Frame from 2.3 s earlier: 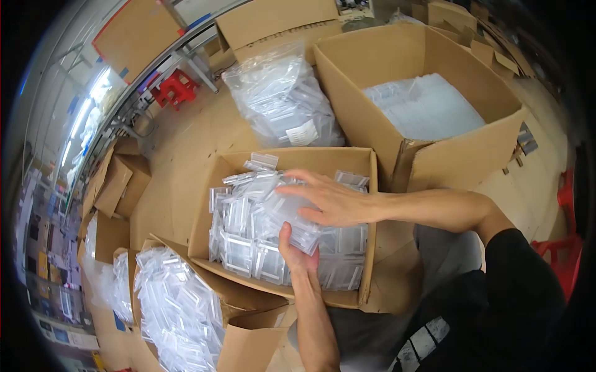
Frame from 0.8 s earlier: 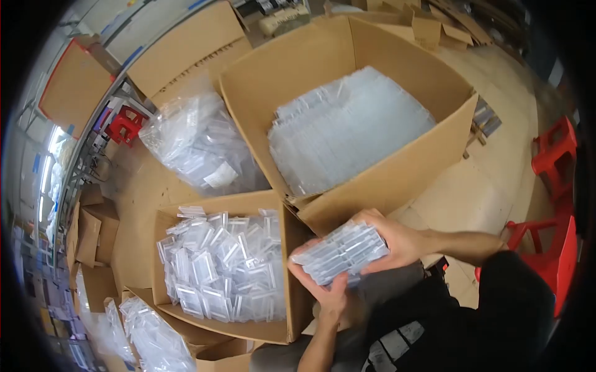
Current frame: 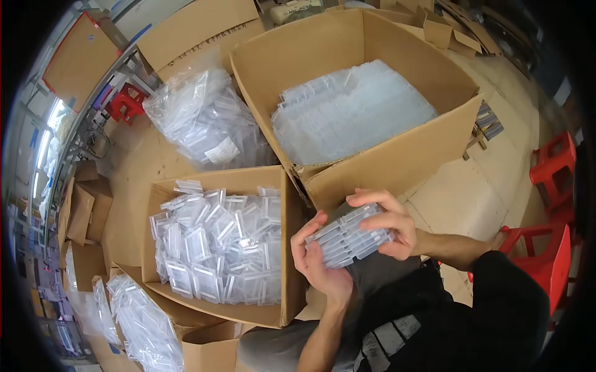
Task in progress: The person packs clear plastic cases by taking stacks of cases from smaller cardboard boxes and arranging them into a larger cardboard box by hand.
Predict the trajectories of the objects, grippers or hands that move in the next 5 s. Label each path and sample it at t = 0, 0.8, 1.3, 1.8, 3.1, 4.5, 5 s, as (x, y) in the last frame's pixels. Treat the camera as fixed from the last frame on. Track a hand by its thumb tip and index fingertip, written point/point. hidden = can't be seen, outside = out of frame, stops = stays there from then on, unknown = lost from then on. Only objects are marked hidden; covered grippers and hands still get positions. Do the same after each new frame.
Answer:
stack of clear plastic cases: (348, 237) (356, 244) (351, 239) (350, 253) (327, 261) (308, 279) (315, 276)
left hand: (306, 244)/(315, 224) (327, 245)/(335, 233) (306, 249)/(319, 208) (312, 261)/(311, 216) (284, 288)/(314, 231) (289, 272)/(319, 246) (289, 276)/(316, 246)
right hand: (371, 256)/(355, 230) (387, 261)/(355, 226) (376, 249)/(352, 219) (376, 254)/(340, 225) (324, 275)/(313, 231) (336, 313)/(316, 298) (337, 310)/(299, 259)

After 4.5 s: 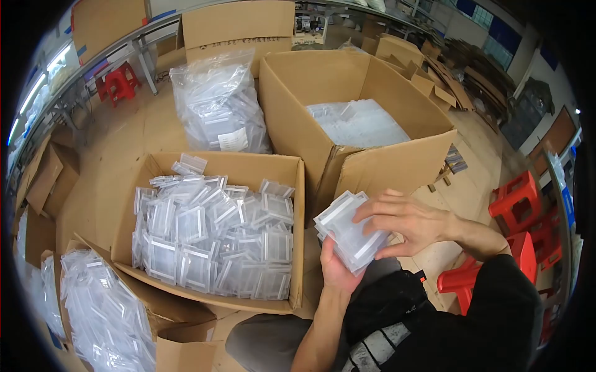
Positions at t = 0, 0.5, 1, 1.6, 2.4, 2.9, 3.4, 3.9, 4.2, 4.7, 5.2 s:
stack of clear plastic cases: (352, 232) (354, 231) (355, 229) (357, 234) (365, 220) (371, 215) (371, 214) (374, 216) (365, 217) (370, 211) (344, 240)
left hand: (329, 231)/(351, 211) (331, 231)/(343, 216) (320, 235)/(347, 212) (341, 230)/(350, 219) (330, 230)/(333, 219) (351, 224)/(347, 210) (353, 221)/(353, 216) (347, 220)/(356, 205) (333, 223)/(345, 215) (309, 217)/(320, 197) (306, 236)/(306, 205)
right hand: (383, 255)/(373, 235) (376, 262)/(354, 205) (383, 255)/(362, 190) (383, 253)/(355, 198) (378, 240)/(374, 194) (369, 245)/(378, 185) (376, 237)/(378, 196) (386, 233)/(382, 193) (381, 237)/(372, 202) (387, 227)/(375, 191) (362, 251)/(344, 215)

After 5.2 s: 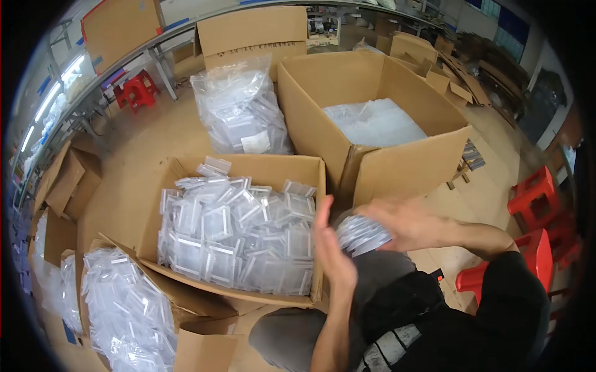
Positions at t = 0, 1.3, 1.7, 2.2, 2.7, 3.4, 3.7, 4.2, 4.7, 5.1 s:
stack of clear plastic cases: (362, 233) (373, 68) (346, 103) (354, 113) (358, 112) (363, 111) stops
left hand: (326, 228)/(326, 201) (352, 119)/(345, 108) (352, 121)/(346, 112) (348, 121)/(338, 112) (355, 118)/(348, 115) (364, 123)/(354, 118) (363, 122)/(352, 115) (363, 123)/(354, 117) (365, 116)/(353, 115) (370, 115)/(356, 114)
right hand: (379, 244)/(362, 210) (374, 75)/(371, 58) (355, 108)/(345, 99) (360, 114)/(353, 108) (362, 108)/(353, 106) (366, 104)/(351, 101) (355, 98)/(354, 101) stops

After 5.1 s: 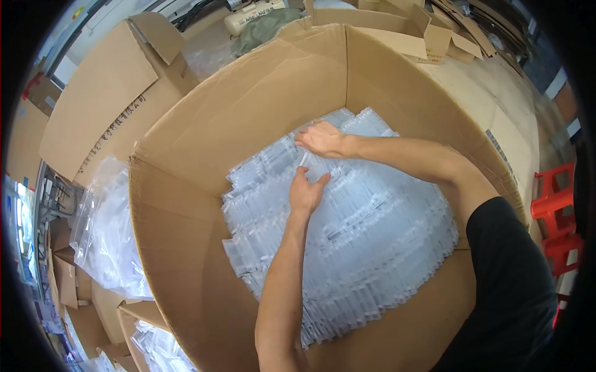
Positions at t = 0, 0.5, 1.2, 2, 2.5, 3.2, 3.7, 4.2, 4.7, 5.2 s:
stack of clear plastic cases: (319, 165) (305, 180) hidden hidden hidden hidden hidden hidden hidden hidden
left hand: (329, 176)/(305, 170) (285, 185)/(276, 179) outside outside outside outside outside outside outside outside
right hand: (298, 142)/(304, 141) (313, 183)/(302, 171) outside outside outside outside outside outside outside outside

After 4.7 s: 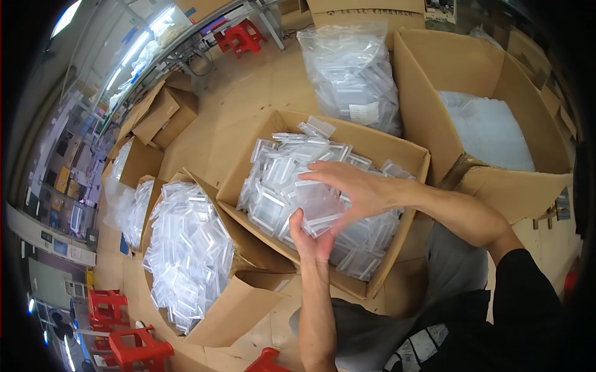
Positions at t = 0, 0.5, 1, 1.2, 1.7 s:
stack of clear plastic cases: (318, 206) (335, 201) (335, 206) (333, 210) (294, 211)
clear plastic case: (318, 202) (335, 198) (335, 203) (333, 208) (293, 208)
left hand: (298, 209)/(315, 188) (311, 204)/(334, 188) (314, 209)/(332, 189) (307, 208)/(330, 190) (264, 211)/(287, 186)
right hand: (338, 222)/(310, 177) (352, 221)/(315, 178) (355, 226)/(311, 190) (358, 230)/(311, 195) (383, 234)/(378, 227)

